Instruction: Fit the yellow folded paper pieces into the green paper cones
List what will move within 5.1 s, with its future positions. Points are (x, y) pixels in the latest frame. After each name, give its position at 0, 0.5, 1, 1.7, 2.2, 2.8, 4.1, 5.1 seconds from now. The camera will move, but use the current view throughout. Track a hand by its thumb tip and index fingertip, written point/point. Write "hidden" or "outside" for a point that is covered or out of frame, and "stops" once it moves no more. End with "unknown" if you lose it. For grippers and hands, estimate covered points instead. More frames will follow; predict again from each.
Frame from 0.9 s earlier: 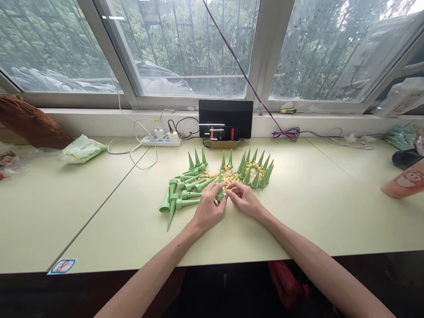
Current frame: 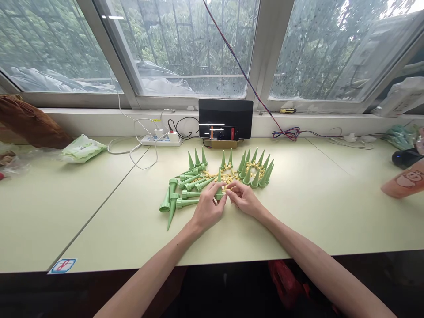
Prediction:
left hand: (226, 194)/(229, 185) (227, 196)/(231, 186) (226, 194)/(229, 185) (227, 196)/(231, 185) (227, 195)/(231, 185) (227, 196)/(231, 185) (229, 196)/(233, 186) (228, 197)/(225, 176)
right hand: (226, 191)/(227, 192) (228, 188)/(234, 199) (227, 191)/(229, 193) (228, 190)/(230, 196) (228, 189)/(228, 194) (228, 190)/(230, 194) (229, 189)/(232, 196) (228, 186)/(234, 198)

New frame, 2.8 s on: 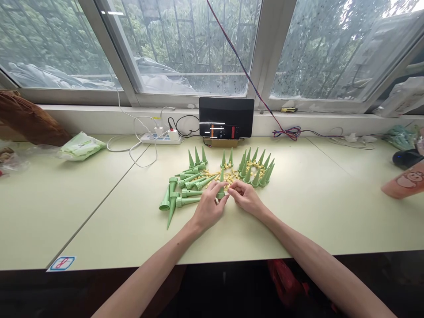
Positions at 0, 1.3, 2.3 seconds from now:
left hand: (228, 195)/(231, 184) (229, 195)/(233, 185) (228, 196)/(225, 175)

